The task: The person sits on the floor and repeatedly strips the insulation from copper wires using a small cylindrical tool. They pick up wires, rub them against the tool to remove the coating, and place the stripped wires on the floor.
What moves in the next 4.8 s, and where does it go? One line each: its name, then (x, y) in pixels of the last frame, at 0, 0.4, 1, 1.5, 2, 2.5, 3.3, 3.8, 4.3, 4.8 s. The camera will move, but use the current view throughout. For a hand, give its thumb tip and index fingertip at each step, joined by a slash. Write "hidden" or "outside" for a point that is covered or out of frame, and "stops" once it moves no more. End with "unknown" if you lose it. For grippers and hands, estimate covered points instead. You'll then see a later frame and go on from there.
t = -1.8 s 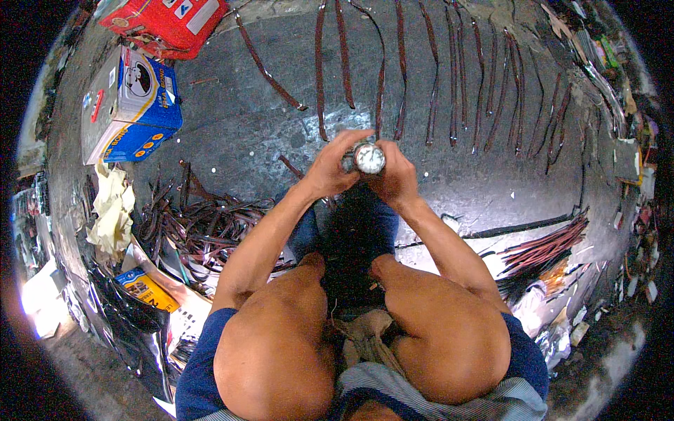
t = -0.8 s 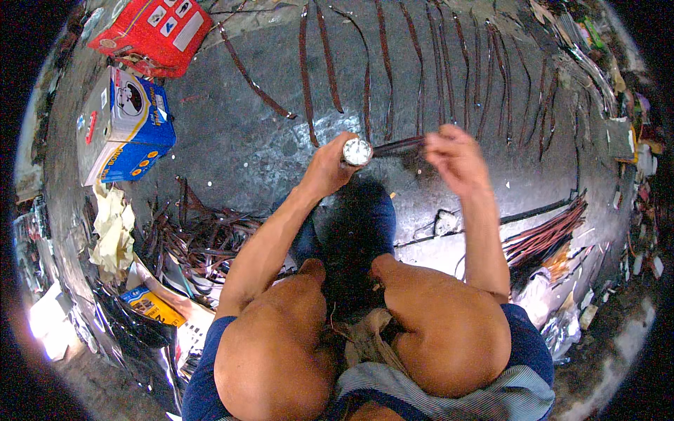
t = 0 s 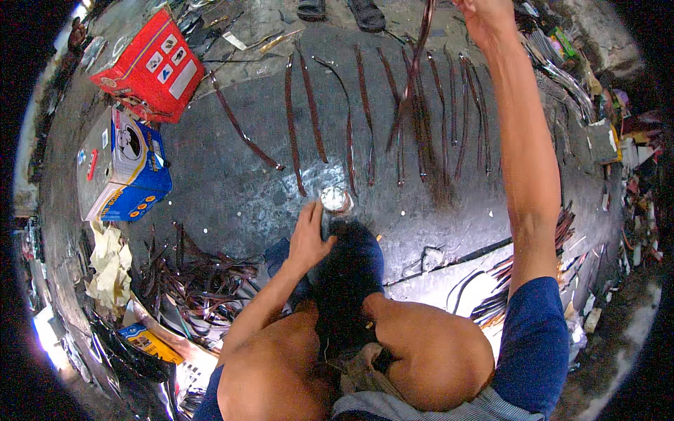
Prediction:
clear plastic bottle with red label: (336, 201) (336, 201) (336, 201) (340, 192) (358, 178) (380, 185) (342, 199) stops
long dark brown strip: (411, 74) (397, 84) (383, 107) stops
long dark brown strip: hidden hidden hidden (194, 230) (310, 219) (330, 218) (317, 206) (357, 204) (420, 185) (568, 149)
left hand: (333, 238)/(321, 200) (332, 246)/(327, 215) (184, 240)/(176, 242) (224, 221)/(224, 216) (329, 209)/(329, 202) (324, 228)/(341, 210) (327, 205)/(328, 195) (351, 209)/(343, 186) (350, 206)/(341, 186) (347, 217)/(338, 183)
right hand: outside (421, 83)/(431, 80) (392, 193)/(398, 187) (341, 204)/(347, 178) (348, 185)/(370, 163) (373, 192)/(391, 178) (339, 209)/(354, 183) (357, 203)/(362, 190) (492, 177)/(499, 154) (586, 90)/(589, 88)

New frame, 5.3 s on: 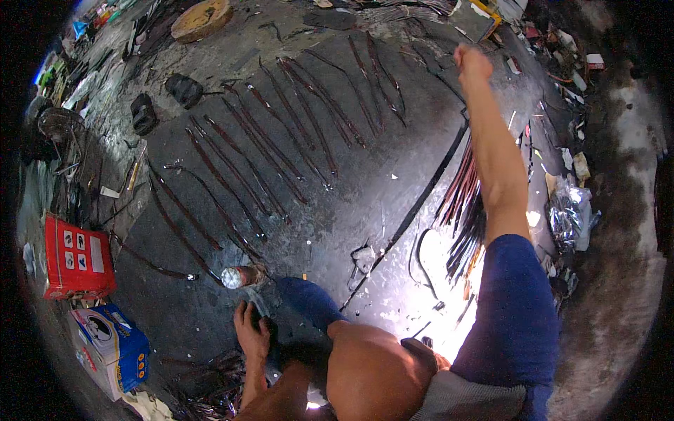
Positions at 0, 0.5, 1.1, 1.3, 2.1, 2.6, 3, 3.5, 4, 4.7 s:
clear plastic bottle with red label: (240, 277) (240, 277) (240, 277) (240, 277) (282, 232) (244, 262) (250, 258) (241, 264) (240, 282) (240, 279)
long dark brown strip: (434, 72) (418, 85) (376, 120) stops
long dark brown strip: hidden hidden (187, 358) (183, 351) (219, 317) (254, 285) (250, 299) (251, 277) (224, 326) (254, 252)
left hand: (262, 320)/(250, 305) (225, 355)/(232, 359) (179, 355)/(181, 363) (176, 350)/(177, 356) (253, 290)/(245, 289) (256, 293)/(251, 280) (248, 313)/(251, 293) (247, 277)/(247, 278) (259, 282)/(238, 265) (260, 273)/(243, 261)
right hand: (462, 53)/(466, 55) (444, 134)/(442, 127) (290, 233)/(287, 222) (266, 281)/(247, 249) (293, 212)/(297, 211) (254, 262)/(261, 228) (258, 258)/(265, 223) (249, 268)/(251, 232) (260, 278)/(247, 254) (277, 221)/(277, 199)

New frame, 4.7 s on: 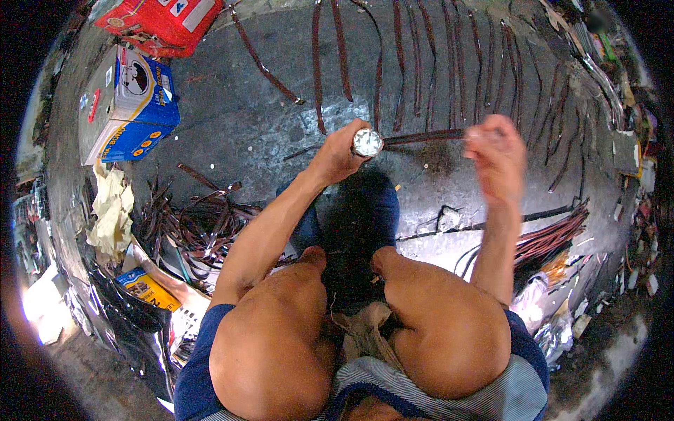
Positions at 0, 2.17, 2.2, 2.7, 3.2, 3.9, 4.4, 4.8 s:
clear plastic bottle with red label: (366, 143) (386, 135) (385, 134) (431, 136) (383, 142) (403, 131) (365, 142) (364, 141)
long dark brown strip: (421, 137) (287, 42) stops
long dark brown strip: hidden hidden hidden (358, 140) (341, 169) (345, 148) (362, 147) (375, 146)
left hand: (376, 154)/(371, 130) (339, 143)/(315, 148) (342, 145)/(317, 149) (353, 157)/(354, 142) (341, 173)/(354, 153) (343, 146)/(341, 149) (360, 156)/(362, 120) (368, 153)/(362, 129)
right hand: (470, 137)/(482, 123) (374, 147)/(390, 126) (382, 142)/(397, 126) (427, 138)/(443, 128) (372, 153)/(404, 128) (391, 139)/(420, 123) (361, 159)/(376, 130) (376, 148)/(380, 141)

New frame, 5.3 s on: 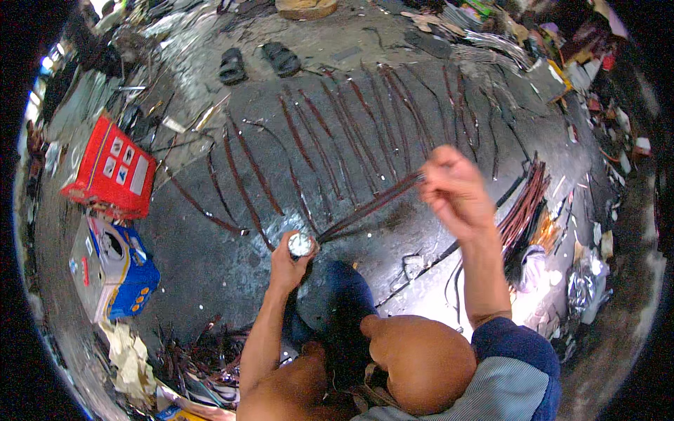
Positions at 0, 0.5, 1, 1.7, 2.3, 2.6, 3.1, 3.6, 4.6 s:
long dark brown strip: (371, 206) (440, 88) (459, 106) (449, 112) hidden hidden hidden (480, 128) (480, 128)
gray finger sleeve: hidden hidden hidden (451, 203) (423, 237) (409, 254) (481, 232) (383, 331) (384, 329)
left hand: (313, 250)/(303, 234) (311, 258)/(292, 230) (280, 321)/(261, 295) (280, 345)/(261, 326) (249, 373)/(259, 331) (132, 418)/(119, 358) (428, 409)/(420, 384) (396, 358)/(393, 341) (393, 349)/(388, 341)
right hand: (435, 173)/(441, 162) (475, 6)/(479, 9) (474, 94)/(477, 100) (461, 153)/(459, 159) (419, 279)/(423, 278) (407, 258)/(415, 252) (518, 240)/(497, 243) (411, 352)/(402, 342) (412, 382)/(386, 336)

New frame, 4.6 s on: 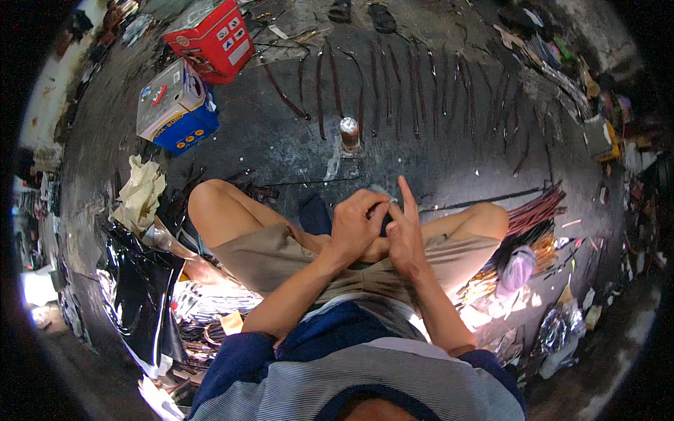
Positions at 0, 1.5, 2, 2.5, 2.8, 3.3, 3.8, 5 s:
gray finger sleeve: (383, 198) (413, 165) (449, 167) (479, 171) (439, 167) (441, 188) (427, 182) (428, 179)
gray finger sleeve: hidden hidden (424, 197) (427, 185) (415, 181) (411, 206) (396, 196) (405, 201)
left hand: (385, 206)/(384, 198) (407, 185)/(403, 182) (414, 204)/(407, 200) (421, 178)/(417, 178) (400, 168)/(400, 169) (402, 206)/(394, 199) (389, 204)/(384, 204) (394, 219)/(393, 215)
right hand: (390, 226)/(383, 199) (413, 184)/(406, 179) (504, 158)/(493, 163) (456, 174)/(464, 174) (414, 187)/(425, 175) (408, 204)/(419, 195) (399, 203)/(413, 185) (400, 194)/(410, 177)

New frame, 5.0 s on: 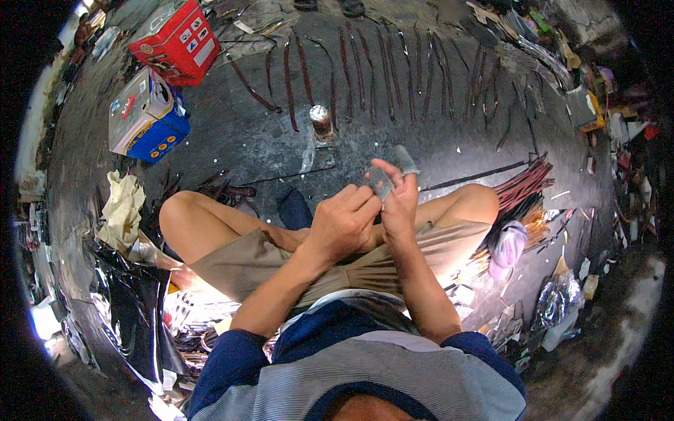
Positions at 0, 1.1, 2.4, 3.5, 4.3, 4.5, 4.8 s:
long dark brown strip: (249, 86) (249, 86) (252, 92) (353, 149) (331, 120) (319, 117) (295, 118)
gray finger sleeve: (405, 161) (397, 145) (373, 160) (359, 146) (340, 117) (340, 121) (349, 135)
gray finger sleeve: (380, 187) (366, 169) (376, 174) (356, 165) (336, 132) (338, 136) (342, 149)
left hand: (371, 207)/(370, 203) (375, 184)/(364, 187) (284, 119)/(275, 112) (346, 151)/(342, 147) (318, 118)/(316, 115) (296, 107)/(294, 105) (245, 99)/(246, 100)
right hand: (376, 180)/(385, 160) (371, 174)/(389, 142) (377, 172)/(376, 168) (356, 167)/(351, 147) (343, 132)/(334, 117) (343, 136)/(336, 121) (350, 154)/(344, 138)

